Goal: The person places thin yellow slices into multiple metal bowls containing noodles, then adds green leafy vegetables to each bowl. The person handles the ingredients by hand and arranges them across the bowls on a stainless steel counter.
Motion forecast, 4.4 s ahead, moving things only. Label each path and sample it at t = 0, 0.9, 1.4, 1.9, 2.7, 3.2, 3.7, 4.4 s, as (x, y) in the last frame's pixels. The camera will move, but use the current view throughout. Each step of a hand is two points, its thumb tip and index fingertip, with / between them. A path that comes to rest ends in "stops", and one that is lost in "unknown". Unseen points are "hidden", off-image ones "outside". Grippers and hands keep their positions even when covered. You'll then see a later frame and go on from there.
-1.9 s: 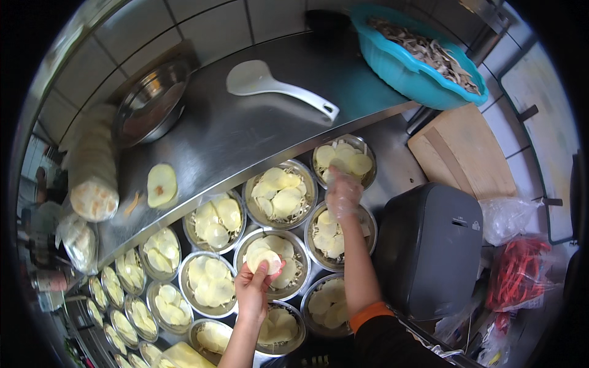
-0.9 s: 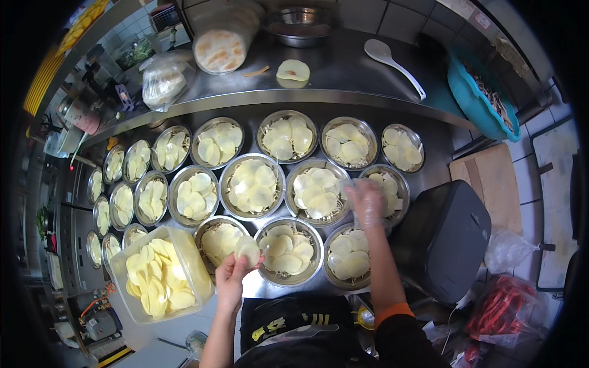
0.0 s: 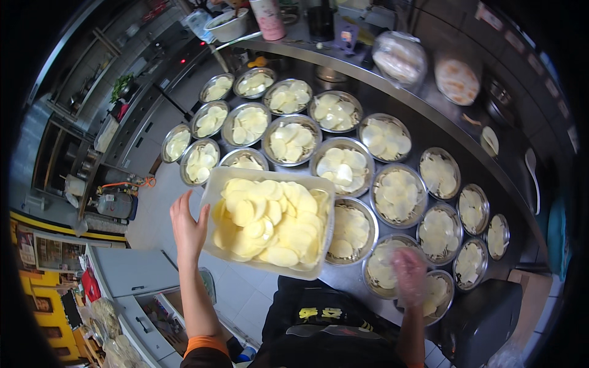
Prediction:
clear plastic tub of potato slices: (268, 222) (373, 187) (378, 207) (232, 242) (117, 169) (97, 160) (100, 131) (99, 132)
left hand: (207, 208)/(192, 195) (342, 137)/(340, 137) (328, 171)/(316, 168) (177, 267)/(168, 271) (102, 201)/(105, 199) (87, 177)/(85, 179) (95, 133)/(94, 136) (83, 148)/(84, 148)
right hand: (395, 257)/(393, 253) (417, 242)/(419, 240) (442, 260)/(444, 254) (335, 221)/(336, 210) (144, 145)/(148, 140) (111, 139)/(111, 138) (103, 129)/(105, 129) (135, 95)/(136, 98)

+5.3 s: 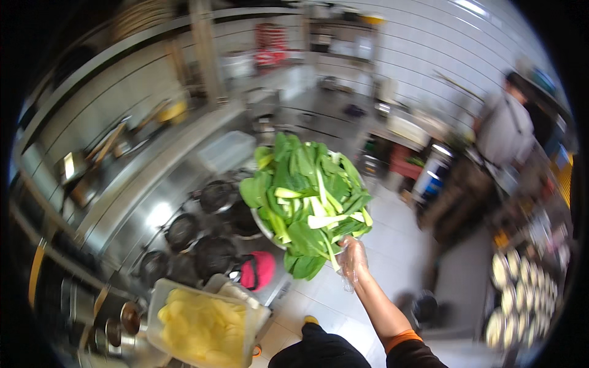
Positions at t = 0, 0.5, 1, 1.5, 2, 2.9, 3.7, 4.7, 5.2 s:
large metal bowl of bok choy: (308, 201) (488, 333) (526, 350) (543, 307) (537, 287) (543, 285) stops
handful of bok choy leaves: hidden hidden hidden hidden hidden (549, 293) (521, 318) stops
left hand: outside outside outside/(483, 365) (544, 321)/(544, 319) (532, 331)/(531, 330) (528, 334)/(528, 332) (515, 328)/(512, 325) (516, 330)/(521, 316) (515, 329)/(519, 316)
right hand: (341, 239)/(337, 239) (470, 361)/(465, 361) outside (537, 328)/(536, 329) (538, 304)/(536, 306) (549, 295)/(550, 292) (525, 315)/(524, 310) (547, 288)/(553, 280) (554, 277)/(555, 273)

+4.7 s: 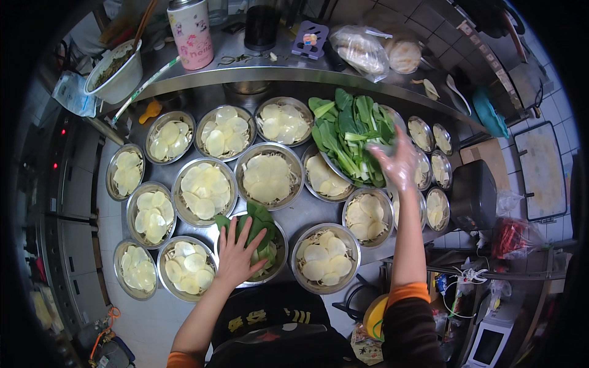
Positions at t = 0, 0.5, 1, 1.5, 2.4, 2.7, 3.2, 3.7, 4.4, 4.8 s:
metal bowl of noodles and potato slices: (188, 268) (188, 268) (188, 268) (188, 268) (188, 268) (188, 268) (197, 267) (194, 287) (254, 243) (218, 245)
handful of bok choy leaves: hidden (383, 117) (248, 228) (223, 250) (165, 286) (156, 289) (168, 283) (172, 298) (229, 255) (191, 260)
single bok choy leaf: hidden hidden hidden hidden (275, 207) (275, 207) (275, 207) (267, 211) (329, 201) (303, 207)
left hand: (264, 261)/(263, 232) (261, 259)/(250, 233) (270, 251)/(261, 233) (247, 254)/(248, 247) (183, 284)/(184, 277) (182, 291)/(165, 277) (189, 294)/(184, 296) (183, 313)/(178, 314) (226, 266)/(221, 264) (190, 274)/(185, 271)
right hand: (370, 149)/(395, 127) (382, 118)/(384, 109) (263, 219)/(266, 200) (256, 243)/(251, 225) (278, 244)/(266, 216) (206, 272)/(198, 253) (278, 226)/(286, 220) (263, 238)/(274, 235) (321, 228)/(322, 233) (302, 238)/(303, 226)

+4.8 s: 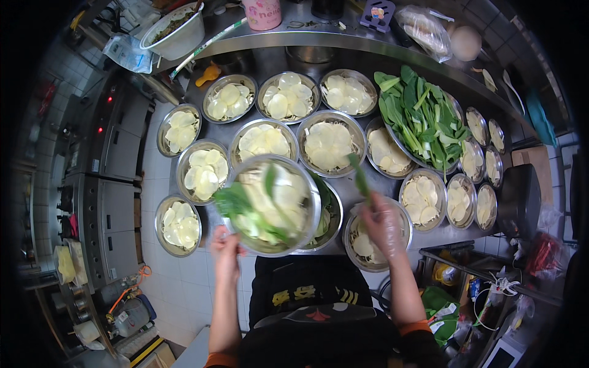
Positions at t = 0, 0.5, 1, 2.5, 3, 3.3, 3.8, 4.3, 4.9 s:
metal bowl of noodles and potato slices: (272, 205) (268, 211) (307, 215) stops
handful of bok choy leaves: (247, 212) (239, 217) (289, 215) stops
left hand: (237, 233)/(232, 230) (236, 241)/(231, 237) (274, 235)/(271, 231) (292, 238)/(281, 227) (302, 192)/(297, 185) (307, 183)/(306, 172) (274, 233)/(266, 226) (274, 228)/(265, 221) (272, 226)/(264, 220)
right hand: (359, 209)/(361, 197) (384, 196)/(385, 189) (436, 177)/(434, 172) (339, 208)/(342, 195) (349, 213)/(354, 212) (360, 201)/(360, 201) (415, 234)/(418, 235) (408, 236)/(415, 228) (411, 228)/(416, 225)

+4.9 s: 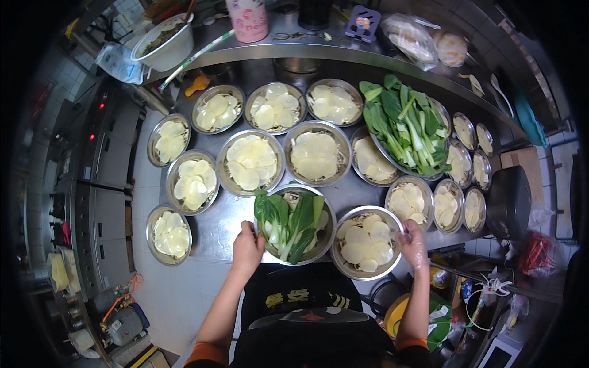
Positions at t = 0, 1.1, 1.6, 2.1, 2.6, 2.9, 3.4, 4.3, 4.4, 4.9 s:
metal bowl of noodles and potato slices: (367, 242) (290, 227) stops
handful of bok choy leaves: hidden hidden (422, 128) (281, 209) (281, 208) (287, 208) (268, 218) stops
handful of bok choy leaves: hidden hidden hidden hidden hidden hidden (446, 101) (299, 199) (299, 198) (290, 204)
bok choy sprig: hidden hidden hidden hidden hidden hidden hidden hidden (345, 223) (323, 204)
left hand: (260, 235)/(252, 229) (262, 244)/(254, 228) (256, 240)/(253, 226) (249, 227)/(245, 218) (298, 243)/(292, 212) (302, 243)/(299, 215) (277, 238)/(273, 223) (298, 247)/(292, 224) (297, 247)/(295, 221) (265, 246)/(269, 234)
right hand: (398, 234)/(403, 231) (412, 142)/(432, 129) (434, 136)/(434, 118) (319, 220)/(315, 192) (423, 150)/(427, 144) (399, 113)/(418, 99) (451, 113)/(452, 105) (332, 218)/(328, 212) (347, 209)/(344, 205) (347, 234)/(344, 224)

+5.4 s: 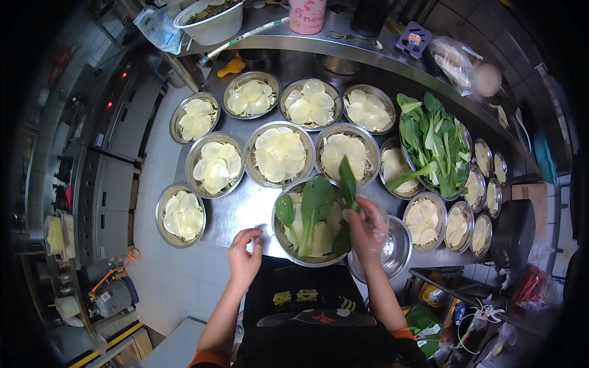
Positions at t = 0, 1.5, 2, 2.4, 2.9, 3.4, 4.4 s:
metal bowl of noodles and potato slices: (180, 215) (180, 215) (180, 215) (180, 215) (180, 216) (176, 236) (326, 223)
bok choy sprig: (348, 198) (330, 224) (330, 224) (330, 224) (330, 224) (330, 224) hidden
left hand: (257, 240)/(259, 233) (293, 241)/(292, 227) (258, 247)/(254, 238) (190, 241)/(198, 242) (182, 239)/(185, 235) (181, 264)/(179, 263) (281, 246)/(280, 240)
right hand: (351, 214)/(360, 198) (435, 185)/(444, 180) (449, 168)/(449, 167) (459, 160)/(459, 161) (446, 163)/(455, 159) (451, 187)/(452, 187) (391, 231)/(390, 227)

